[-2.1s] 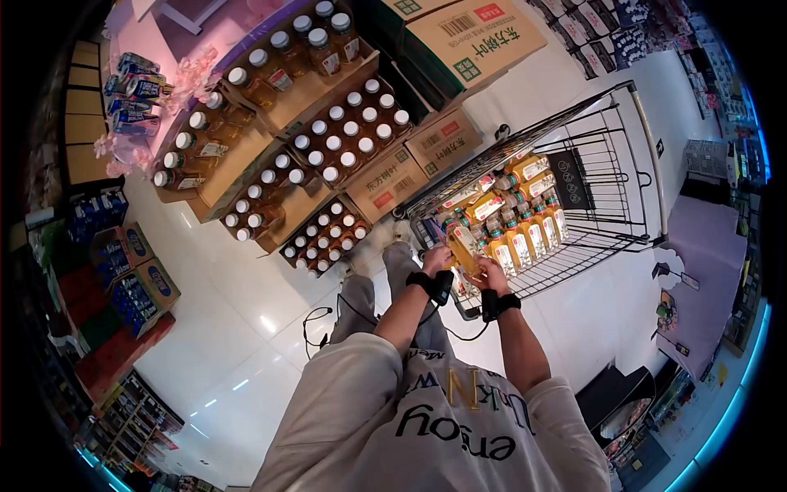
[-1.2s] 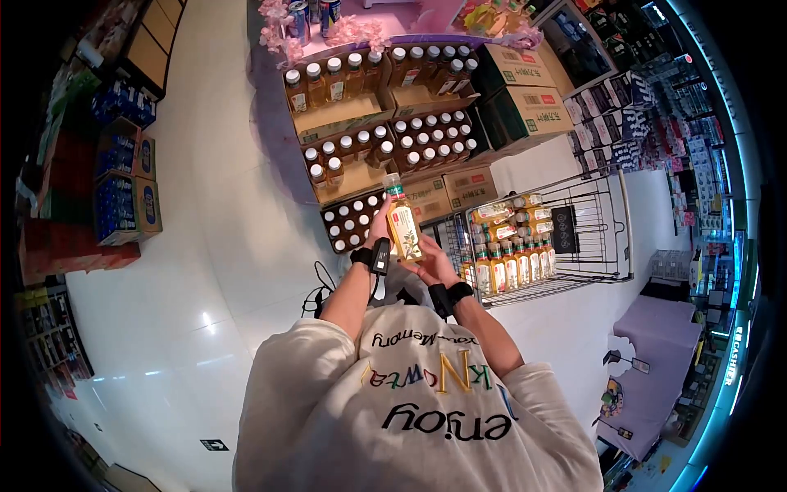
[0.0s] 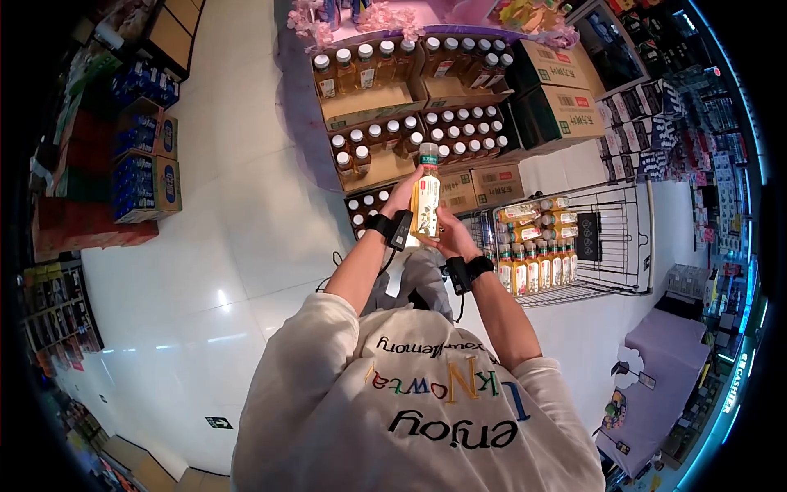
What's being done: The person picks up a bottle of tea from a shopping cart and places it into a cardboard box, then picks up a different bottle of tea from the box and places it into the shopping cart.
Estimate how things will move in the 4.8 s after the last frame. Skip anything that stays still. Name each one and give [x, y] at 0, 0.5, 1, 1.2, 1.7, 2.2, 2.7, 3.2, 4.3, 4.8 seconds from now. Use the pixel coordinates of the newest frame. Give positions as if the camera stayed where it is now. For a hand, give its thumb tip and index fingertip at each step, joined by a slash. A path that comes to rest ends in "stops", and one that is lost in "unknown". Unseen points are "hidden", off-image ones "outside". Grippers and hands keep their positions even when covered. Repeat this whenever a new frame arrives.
tea bottle with green floral label: [425, 197] [360, 154] [334, 97] [330, 88] stops
tea bottle with green floral label: hidden hidden hidden hidden hidden hidden [531, 210] [515, 221] [492, 209] [423, 195]
left hand: [420, 163]/[435, 176] [366, 149]/[360, 143] [336, 101]/[330, 78] [331, 100]/[321, 86] [348, 164]/[349, 159] [505, 221]/[504, 222] [506, 218]/[501, 216] [499, 217]/[498, 215] [465, 208]/[473, 210] [402, 172]/[425, 180]
right hand: [441, 206]/[433, 208] [359, 170]/[358, 156] [335, 99]/[337, 79] [335, 93]/[340, 76] [397, 143]/[395, 137] [517, 241]/[515, 236] [535, 216]/[543, 215] [520, 210]/[522, 213] [497, 229]/[489, 220] [439, 222]/[430, 208]

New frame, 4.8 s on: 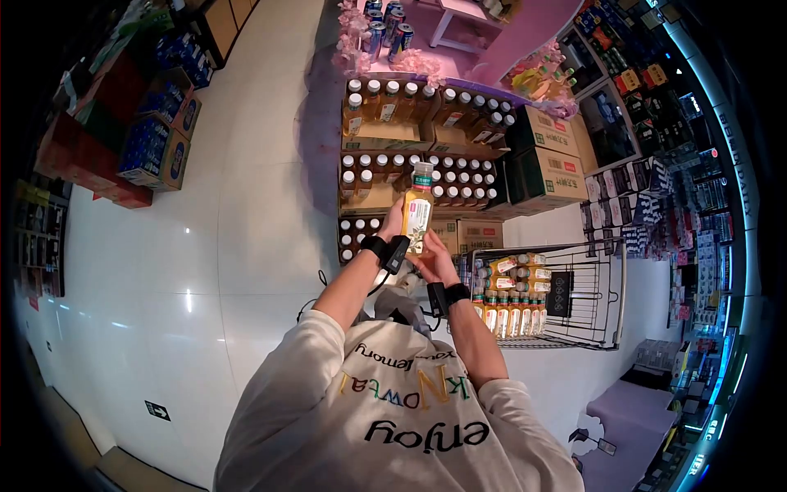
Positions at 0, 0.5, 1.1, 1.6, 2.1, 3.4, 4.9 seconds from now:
tea bottle with green floral label: [418, 209] [424, 216] [406, 237] [392, 208] [384, 185] stops
tea bottle with red fruit label: hidden hidden hidden hidden hidden [483, 305] [496, 267]
left hand: [403, 189]/[421, 199] [410, 197]/[428, 207] [388, 222]/[404, 232] [379, 195]/[388, 201] [382, 187]/[376, 182] [485, 281]/[481, 277] [484, 258]/[487, 268]
right hand: [427, 233]/[421, 222] [433, 240]/[428, 229] [409, 251]/[409, 246] [382, 216]/[390, 199] [379, 185]/[386, 170] [493, 291]/[493, 289] [516, 244]/[501, 245]

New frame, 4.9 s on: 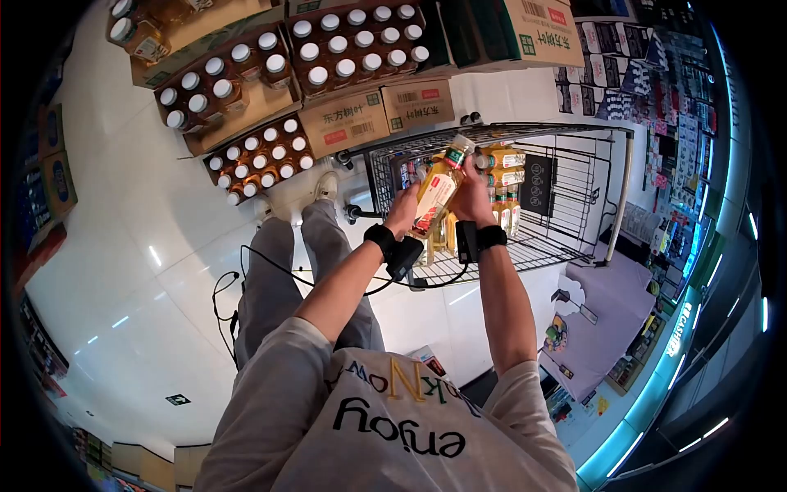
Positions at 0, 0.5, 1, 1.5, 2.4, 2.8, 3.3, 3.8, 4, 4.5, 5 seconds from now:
tea bottle with red fruit label: [438, 191] [347, 129] [328, 131] outside outside stops
tea bottle with green floral label: hidden hidden hidden hidden hidden hidden [416, 227] [426, 229] [443, 224] [344, 165] [204, 172]
left hand: [415, 178]/[424, 187] [313, 128]/[334, 133] [298, 132]/[316, 140] outside outside [436, 88]/[438, 91] [438, 188]/[438, 184] [421, 200]/[421, 195] [422, 211]/[421, 209] [295, 166]/[338, 180] [166, 192]/[205, 175]
right hand: [469, 156]/[443, 156] [367, 85]/[347, 86] [325, 90]/[321, 91] outside outside [487, 83]/[481, 76] [418, 232]/[432, 221] [431, 225]/[444, 214] [462, 217]/[470, 205] [418, 141]/[345, 149] [98, 195]/[100, 224]

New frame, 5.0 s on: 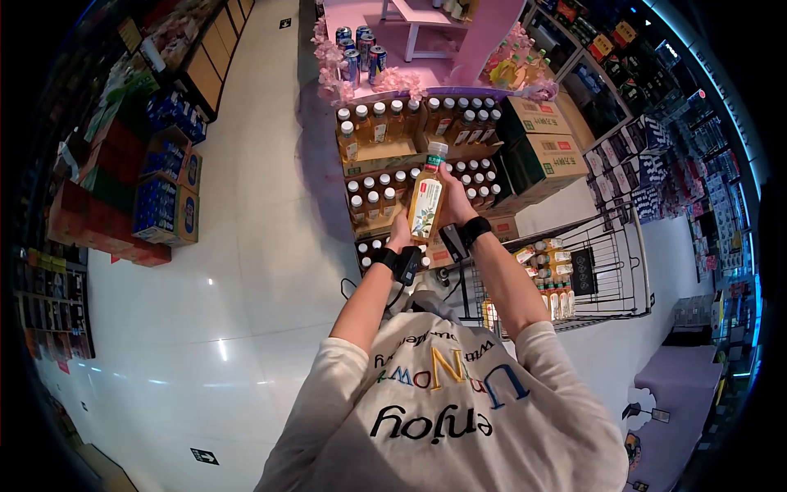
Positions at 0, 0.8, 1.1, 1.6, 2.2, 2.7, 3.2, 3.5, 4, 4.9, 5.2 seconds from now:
tea bottle with green floral label: [427, 197] [424, 202] [424, 228] [417, 210] [406, 198] stops
tea bottle with green floral label: hidden hidden hidden hidden hidden hidden [514, 308] [514, 308] [523, 305] [523, 297] [513, 269]
left hand: [404, 200]/[424, 200] [405, 206]/[421, 204] [400, 223]/[409, 230] [400, 205]/[402, 209] [400, 203]/[402, 199] [400, 233]/[403, 237] [453, 274]/[454, 276] [492, 292]/[494, 292] [509, 308]/[506, 308] [494, 298]/[494, 298] [487, 262]/[485, 268]
right hand: [445, 160]/[423, 172] [426, 168]/[421, 171] [425, 201]/[422, 202] [413, 196]/[416, 193] [405, 193]/[405, 182] [428, 242]/[425, 243] [488, 295]/[487, 290] [526, 306]/[530, 301] [528, 292]/[537, 282] [540, 278]/[539, 274] [537, 246]/[528, 246]

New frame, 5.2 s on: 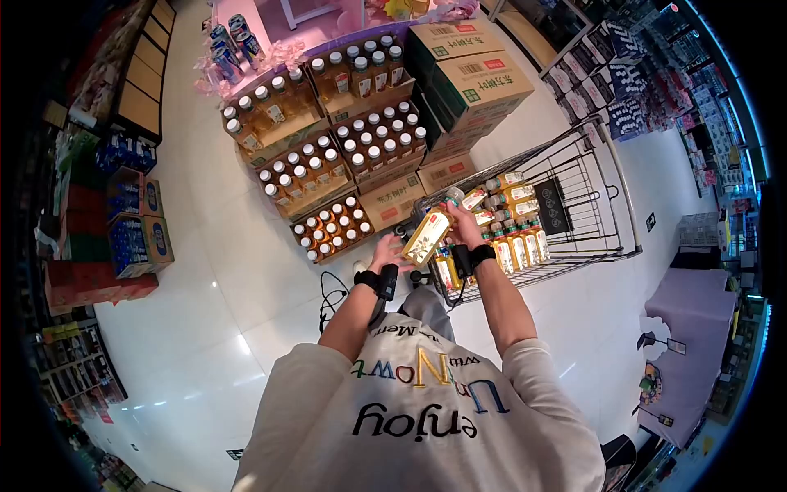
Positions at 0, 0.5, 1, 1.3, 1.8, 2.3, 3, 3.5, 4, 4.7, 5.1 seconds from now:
tea bottle with green floral label: [430, 230] [389, 202] [374, 196] [368, 210] [314, 220] [284, 206] stops
tea bottle with dark red label: [441, 271] [441, 271] [441, 271] [441, 271] [441, 271] [441, 271] [441, 271] [441, 271] [441, 262] [468, 261] [447, 226]
left hand: [393, 229]/[400, 234] [363, 210]/[390, 209] [348, 207]/[375, 203] [344, 217]/[363, 214] [296, 229]/[303, 227] [269, 208]/[276, 207] [382, 221]/[394, 221] [448, 249]/[450, 250] [432, 253]/[439, 256] [440, 247]/[440, 251] [427, 229]/[445, 233]
right hand: [450, 199]/[443, 200] [403, 172]/[381, 178] [384, 165]/[365, 169] [358, 181]/[356, 182] [296, 208]/[300, 204] [275, 204]/[275, 192] [409, 224]/[407, 222] [473, 258]/[472, 255] [437, 255]/[442, 245] [466, 250]/[469, 242] [459, 195]/[462, 189]

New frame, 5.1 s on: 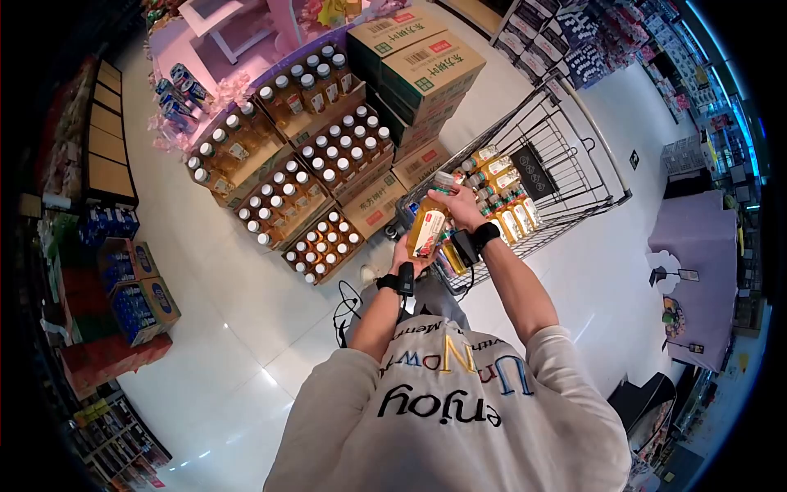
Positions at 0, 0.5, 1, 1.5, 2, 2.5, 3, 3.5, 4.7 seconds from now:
tea bottle with dark red label: [429, 223] [381, 218] [359, 214] [346, 210] [316, 138] [296, 104] stops
left hand: [411, 229]/[429, 229] [365, 221]/[382, 212] [345, 219]/[361, 209] [333, 217]/[348, 209] [306, 151]/[311, 149] [292, 116]/[288, 111] [299, 123]/[297, 117] [408, 210]/[415, 209] [454, 237]/[459, 238]
right hand: [433, 191]/[435, 183] [378, 185]/[376, 182] [357, 183]/[355, 182] [339, 187]/[344, 183] [306, 125]/[312, 122] [289, 107]/[289, 94] [324, 117]/[321, 115] [445, 231]/[442, 230] [461, 226]/[466, 216]

